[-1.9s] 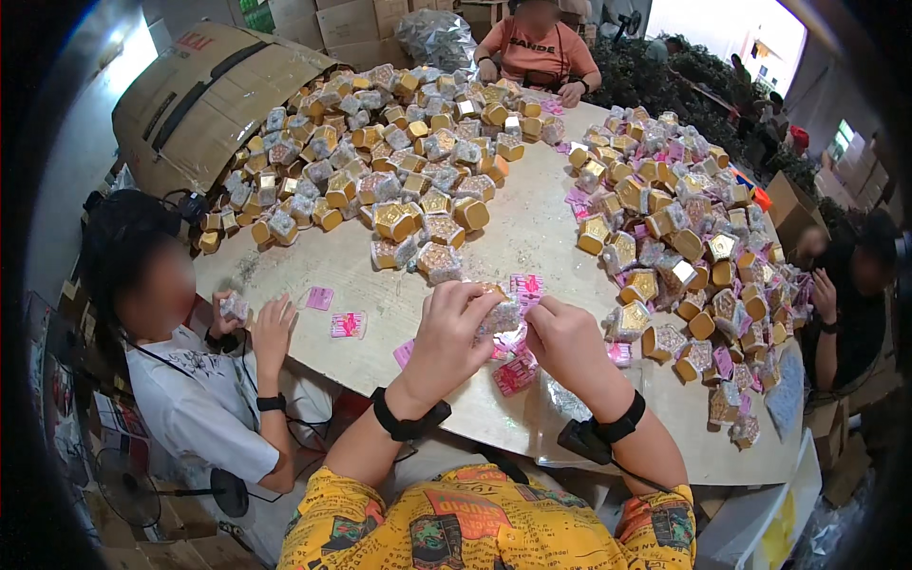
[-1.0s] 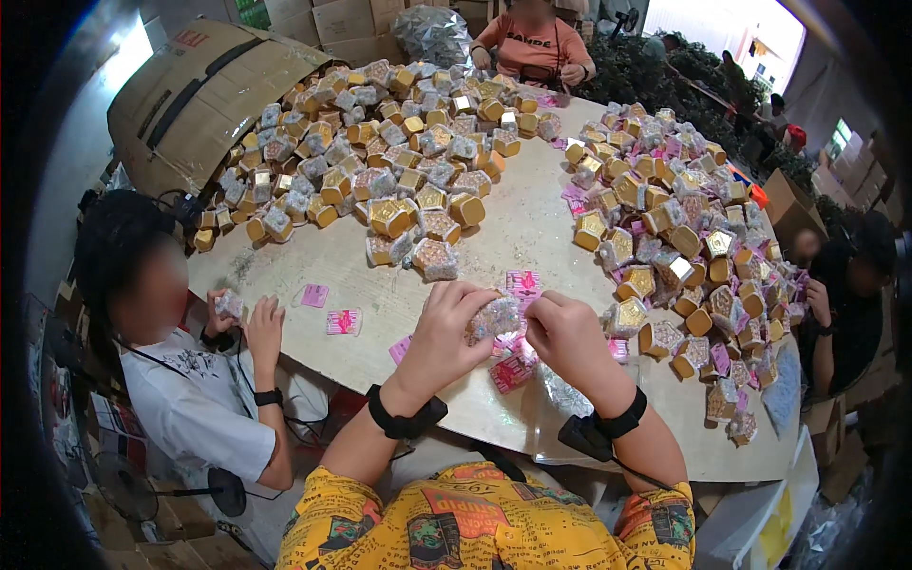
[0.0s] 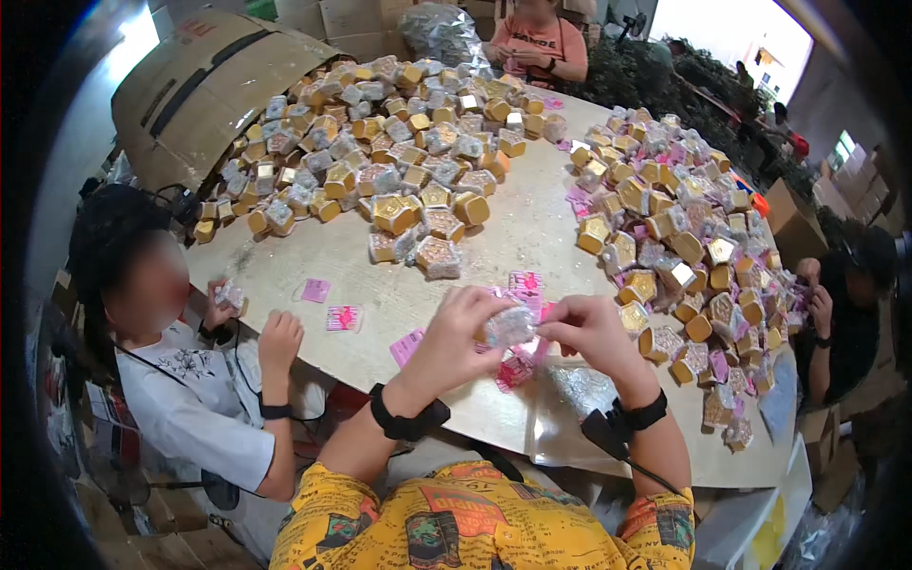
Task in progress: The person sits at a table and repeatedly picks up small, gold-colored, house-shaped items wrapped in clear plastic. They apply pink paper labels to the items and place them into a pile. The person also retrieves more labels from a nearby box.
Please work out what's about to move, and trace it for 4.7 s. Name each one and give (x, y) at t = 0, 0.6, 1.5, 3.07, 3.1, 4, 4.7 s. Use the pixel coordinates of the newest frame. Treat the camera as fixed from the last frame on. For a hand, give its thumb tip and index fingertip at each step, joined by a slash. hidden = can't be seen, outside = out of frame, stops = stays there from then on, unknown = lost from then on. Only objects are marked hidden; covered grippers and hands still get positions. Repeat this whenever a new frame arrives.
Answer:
gold house ornament: (509, 326) (690, 287) hidden hidden hidden hidden hidden
pink paper tag: hidden hidden (502, 328) (563, 352) (563, 354) (380, 437) hidden
left hand: (500, 347)/(511, 305) (469, 284)/(468, 249) (490, 346)/(493, 312) (558, 338)/(567, 337) (560, 339)/(568, 338) (372, 450)/(366, 442) (406, 458)/(398, 456)
right hand: (543, 330)/(546, 330) (712, 256)/(721, 246) (574, 401)/(578, 396) (602, 393)/(604, 387) (601, 392)/(604, 386) (590, 389)/(592, 384) (582, 371)/(583, 367)

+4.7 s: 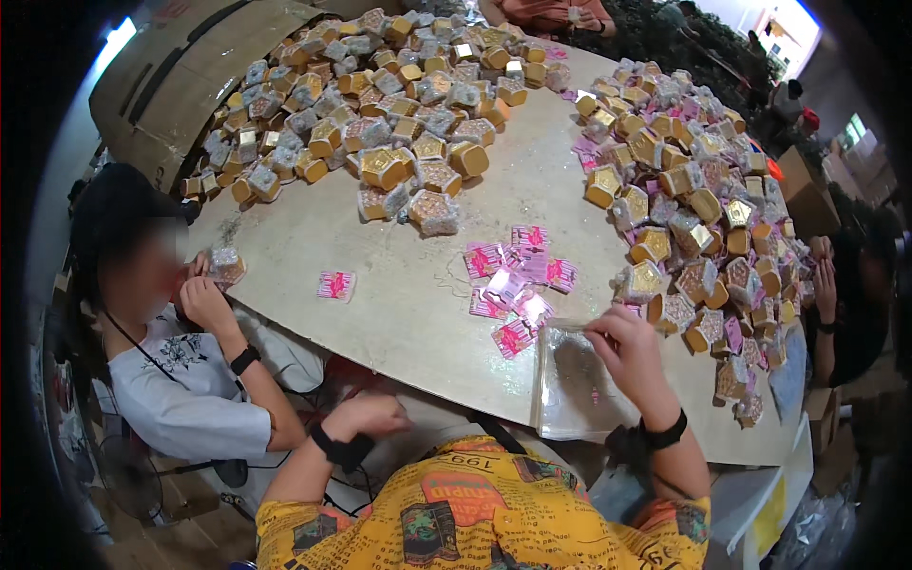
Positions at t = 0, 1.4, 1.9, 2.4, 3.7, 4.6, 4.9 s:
gold house ornament: (433, 212) (433, 212) (433, 212) (433, 212) (495, 241) (502, 245) (502, 246)
left hand: (406, 428)/(399, 425) (507, 277)/(501, 275) (508, 279)/(509, 268) (512, 286)/(518, 270) (502, 259)/(496, 224) (505, 265)/(503, 225) (509, 265)/(505, 227)
right hand: (591, 336)/(592, 331) (528, 267)/(523, 270) (536, 257)/(532, 255) (534, 280)/(534, 283) (525, 265)/(532, 262) (535, 268)/(538, 263) (536, 268)/(538, 263)

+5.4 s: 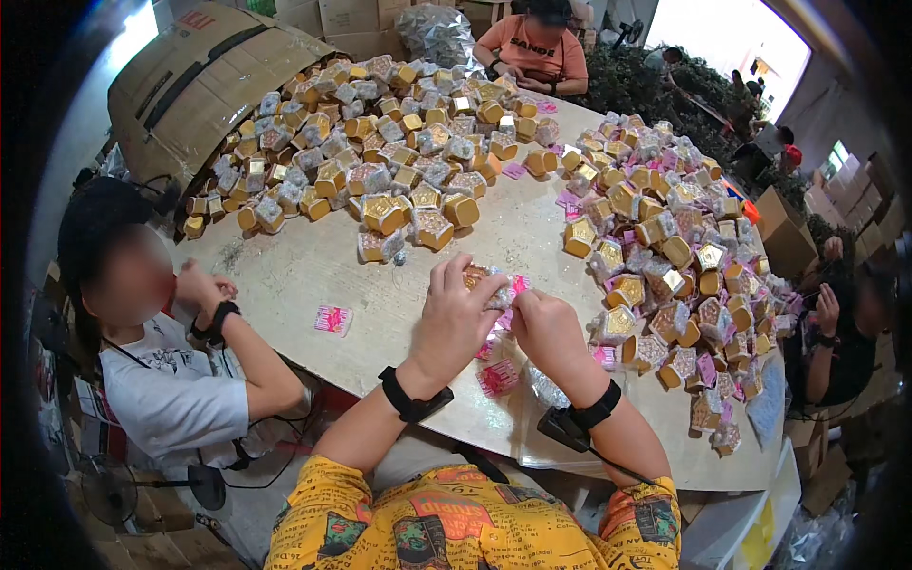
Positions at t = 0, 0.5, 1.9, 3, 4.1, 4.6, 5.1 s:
gold house ornament: (487, 288) (498, 306) hidden hidden hidden hidden hidden
pink paper tag: (502, 323) (520, 339) hidden hidden hidden hidden hidden
pink paper tag: hidden hidden (479, 320) (552, 368) (561, 376) hidden hidden
left hand: (493, 311)/(502, 280) (501, 326)/(504, 291) (483, 337)/(478, 305) (545, 384)/(560, 355) (554, 360)/(557, 354) (543, 378)/(558, 366) (538, 380)/(534, 378)
right hand: (514, 314)/(521, 311) (522, 316)/(528, 323) (558, 411)/(560, 399) (601, 399)/(595, 390) (583, 353)/(576, 352) (557, 387)/(555, 391) (556, 393)/(548, 371)

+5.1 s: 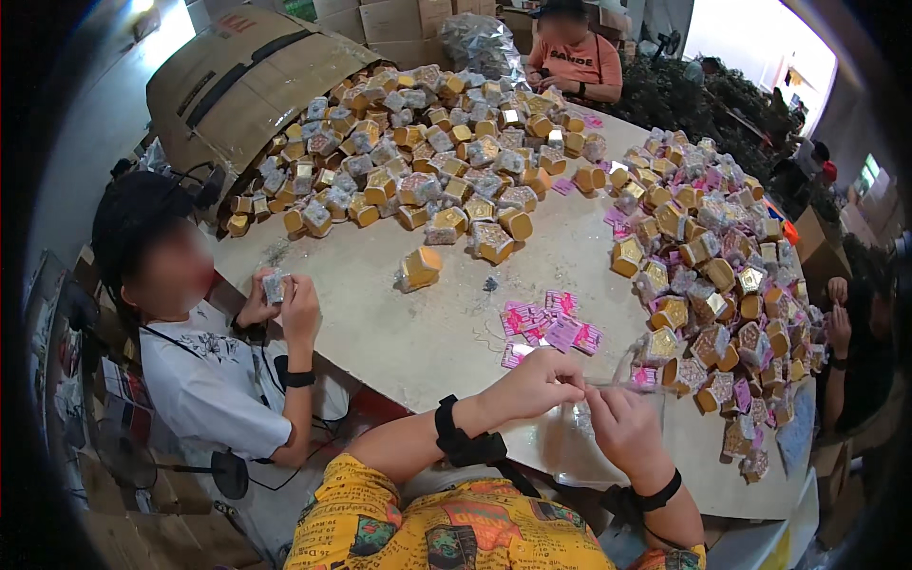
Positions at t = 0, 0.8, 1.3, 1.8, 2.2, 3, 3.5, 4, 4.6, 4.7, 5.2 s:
gold house ornament: (419, 268) (479, 275) (533, 309) (533, 311) (532, 313) (535, 319) (537, 318) (538, 321) (595, 318) (698, 249) hidden
pink paper tag: hidden (615, 447) hidden hidden hidden hidden hidden hidden (610, 343) (686, 290) hidden
small gray glittery fragment: (490, 284) (490, 284) (490, 284) (490, 284) (490, 284) (490, 284) (490, 284) (490, 284) (490, 284) (490, 288) (488, 307)
left hand: (582, 398)/(578, 396) (467, 265)/(469, 259) (511, 295)/(528, 293) (511, 296)/(526, 294) (512, 297)/(522, 296) (514, 301)/(521, 304) (517, 300)/(519, 306) (521, 302)/(523, 303) (537, 306)/(529, 301) (523, 305)/(504, 286) (476, 317)/(470, 320)
right hand: (598, 412)/(592, 390) (594, 387)/(595, 378) (561, 342)/(568, 339) (561, 341)/(569, 340) (562, 342)/(570, 343) (566, 348)/(573, 348) (569, 348)/(576, 345) (572, 352)/(573, 353) (627, 317)/(627, 323) (708, 282)/(706, 278) (589, 421)/(590, 410)

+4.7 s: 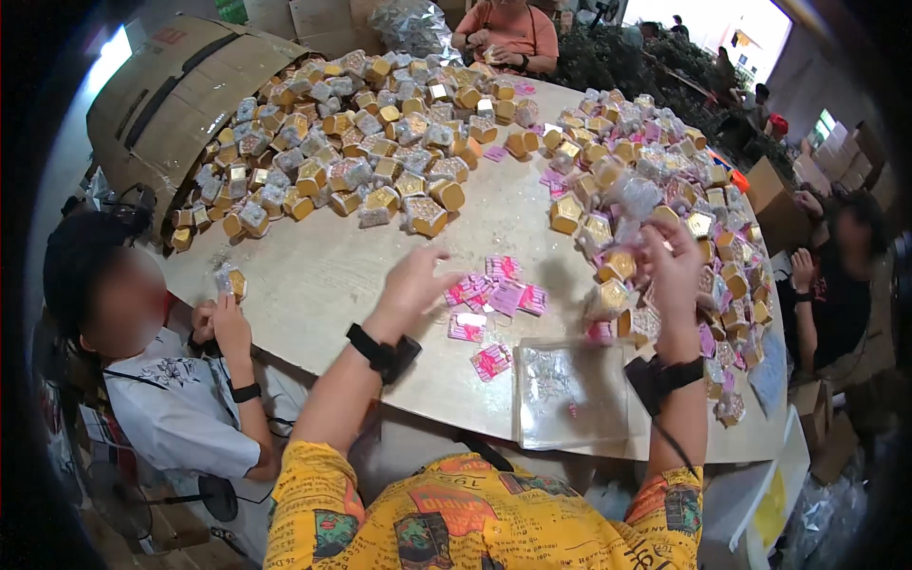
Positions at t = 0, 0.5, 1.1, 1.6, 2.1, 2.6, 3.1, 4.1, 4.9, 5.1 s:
pink paper tag: (466, 328) (466, 328) (466, 328) (466, 328) (502, 329) (520, 331) (536, 350) (544, 371) hidden hidden
small gray glittery fragment: (426, 262) (429, 282) hidden hidden hidden hidden hidden hidden hidden hidden
left hand: (462, 275)/(441, 259) (417, 294)/(412, 298) (360, 404)/(357, 396) (473, 378)/(475, 365) (485, 336)/(482, 336) (532, 322)/(532, 324) (546, 341)/(553, 341) (542, 357)/(569, 339) (551, 354)/(539, 357) (550, 348)/(542, 353)
right hand: (649, 228)/(647, 226) (549, 383)/(547, 372) (562, 364)/(561, 361) (566, 366)/(570, 362) (568, 362)/(571, 361) (573, 357)/(574, 361) (555, 349)/(556, 345) (562, 348)/(558, 350) (557, 364)/(558, 351) (562, 366)/(560, 350)

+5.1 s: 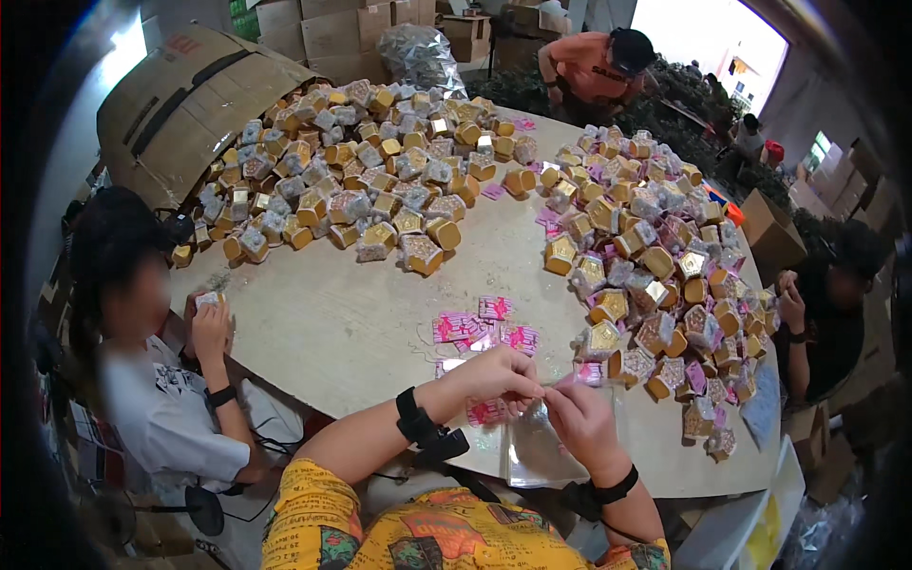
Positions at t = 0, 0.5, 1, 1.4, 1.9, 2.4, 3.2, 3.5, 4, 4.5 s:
gold house ornament: (443, 234) (443, 234) (482, 259) (517, 283) (520, 302) (519, 303) (520, 306) (520, 304) (522, 321) (514, 340)
left hand: (540, 390)/(532, 394) (492, 282)/(492, 276) (455, 244)/(458, 225) (500, 262)/(512, 272) (501, 276)/(517, 288) (500, 277)/(516, 290) (503, 280)/(515, 297) (505, 281)/(513, 298) (506, 294)/(515, 311) (501, 310)/(512, 328)
right hand: (551, 408)/(550, 392) (571, 398)/(573, 391) (567, 399)/(571, 393) (577, 335)/(582, 335) (563, 327)/(567, 328) (562, 329)/(565, 327) (559, 333)/(565, 333) (559, 334)/(563, 334) (559, 343)/(560, 344) (536, 357)/(542, 351)

